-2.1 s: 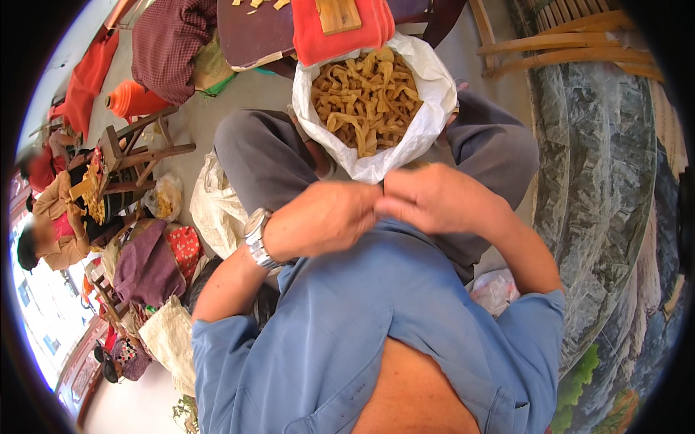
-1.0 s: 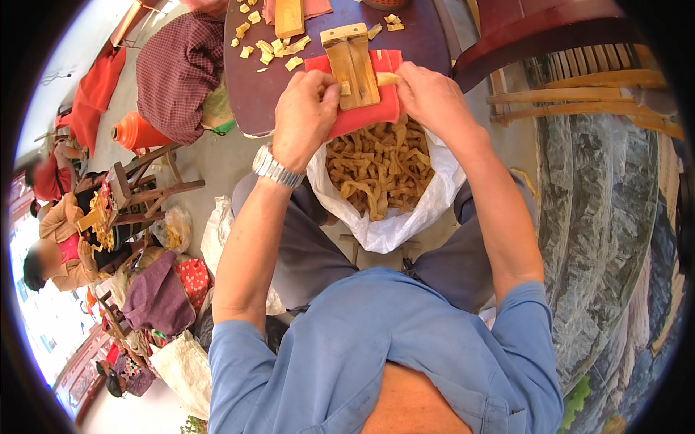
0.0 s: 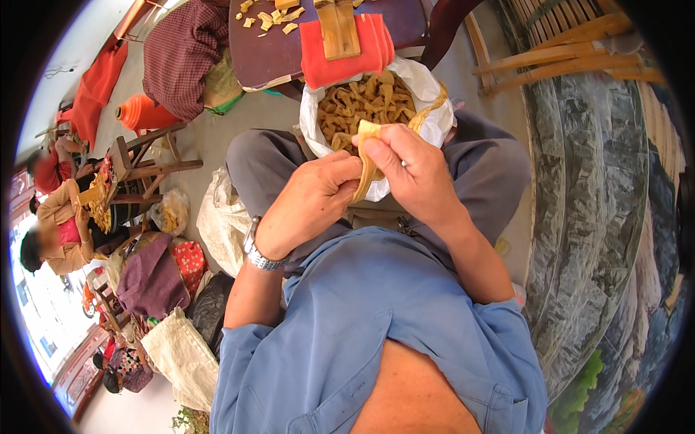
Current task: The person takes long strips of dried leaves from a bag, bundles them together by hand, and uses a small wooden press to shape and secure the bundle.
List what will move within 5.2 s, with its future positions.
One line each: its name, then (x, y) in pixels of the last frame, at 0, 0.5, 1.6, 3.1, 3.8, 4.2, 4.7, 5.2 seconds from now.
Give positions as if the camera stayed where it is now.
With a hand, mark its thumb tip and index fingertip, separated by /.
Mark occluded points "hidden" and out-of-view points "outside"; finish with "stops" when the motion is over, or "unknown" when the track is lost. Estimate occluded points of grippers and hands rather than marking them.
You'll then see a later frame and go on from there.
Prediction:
long yellow dried leaf strip: (368, 146) (367, 164) (380, 216) (369, 231) (348, 35) (354, 39) (398, 128) (369, 176)
left hand: (352, 183)/(362, 178) (355, 168)/(363, 151) (378, 168)/(382, 135) (352, 243)/(345, 231) (324, 41)/(325, 36) (327, 42)/(324, 37) (346, 147)/(370, 173) (375, 185)/(387, 191)
right hand: (370, 147)/(372, 148) (367, 170)/(366, 174) (395, 146)/(380, 165) (388, 244)/(404, 236) (374, 42)/(372, 29) (369, 41)/(372, 37) (357, 183)/(352, 177) (349, 266)/(345, 253)

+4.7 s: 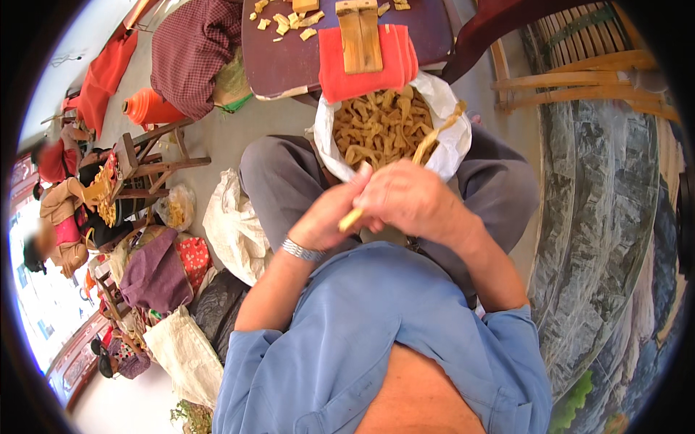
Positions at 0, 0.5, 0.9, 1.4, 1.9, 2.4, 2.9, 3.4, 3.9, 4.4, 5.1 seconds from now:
long yellow dried leaf strip: (418, 155) (388, 210) (381, 204) (377, 210) (380, 201) (369, 203) (372, 281) (373, 57) (382, 65) (389, 201) (386, 219)
left hand: (363, 168)/(385, 196) (392, 216)/(403, 221) (359, 227)/(367, 222) (360, 217)/(369, 206) (377, 214)/(374, 208) (337, 199)/(331, 194) (360, 293)/(353, 285) (342, 61)/(348, 56) (345, 77)/(340, 75) (363, 201)/(383, 205) (372, 248)/(377, 239)
right hand: (374, 210)/(369, 205) (362, 296)/(359, 286) (383, 203)/(386, 203) (375, 217)/(379, 214) (390, 194)/(386, 208) (392, 210)/(400, 207) (387, 295)/(406, 281) (404, 65)/(395, 48) (400, 75)/(399, 65) (349, 274)/(333, 266) (389, 218)/(381, 211)

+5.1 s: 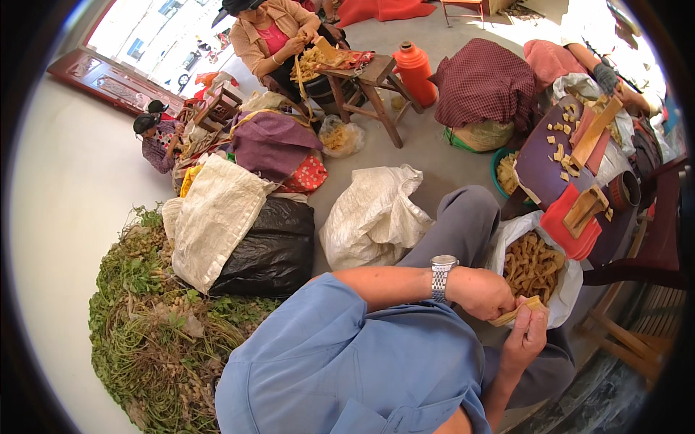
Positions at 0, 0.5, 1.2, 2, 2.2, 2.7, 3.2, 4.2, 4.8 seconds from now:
long yellow dried leaf strip: (521, 309) (510, 316) (521, 295) (505, 301) (486, 304) (484, 327) (446, 334) (486, 317) (491, 313)
left hand: (494, 317)/(499, 315) (508, 312)/(516, 306) (517, 294)/(533, 289) (513, 285)/(507, 288) (494, 288)/(485, 294) (472, 335)/(477, 324) (428, 333)/(425, 321) (488, 319)/(492, 325) (487, 330)/(488, 313)
right hand: (528, 309)/(524, 302) (524, 311)/(511, 307) (530, 303)/(524, 298) (503, 304)/(497, 311) (492, 325)/(489, 329) (480, 330)/(485, 327) (452, 353)/(459, 358) (489, 327)/(503, 302) (486, 327)/(495, 322)

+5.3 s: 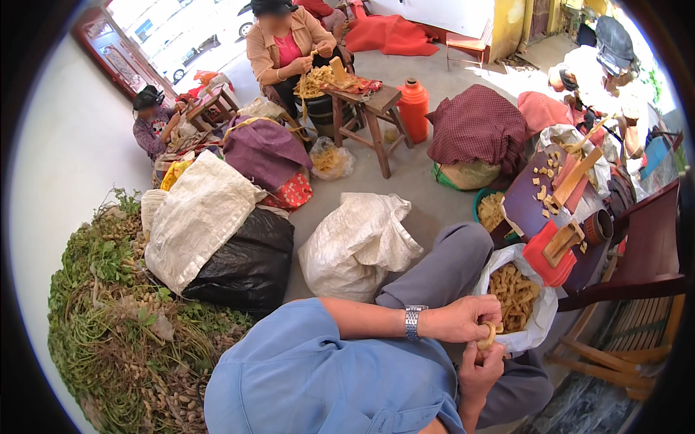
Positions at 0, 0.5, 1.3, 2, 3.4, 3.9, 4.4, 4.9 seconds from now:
long yellow dried leaf strip: (488, 335) (465, 367) (471, 359) (492, 338) (566, 246) (551, 267) (564, 247) (536, 282)
left hand: (484, 334)/(489, 329) (446, 365)/(443, 354) (451, 355)/(450, 347) (482, 338)/(471, 328) (564, 234)/(560, 237) (554, 256)/(544, 255) (558, 234)/(556, 230) (535, 247)/(525, 254)
right hand: (473, 342)/(481, 348) (465, 371)/(467, 370) (474, 365)/(471, 359) (504, 346)/(503, 345) (573, 256)/(569, 271) (552, 278)/(550, 283) (570, 264)/(572, 256) (542, 290)/(543, 283)

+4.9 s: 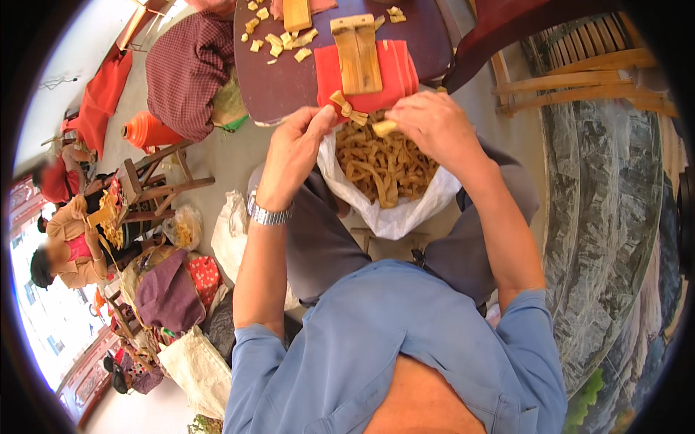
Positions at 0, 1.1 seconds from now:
long yellow dried leaf strip: (384, 127) (396, 235)
left hand: (329, 110)/(335, 121) (375, 259)/(387, 248)
right hand: (403, 125)/(394, 116) (398, 230)/(388, 228)

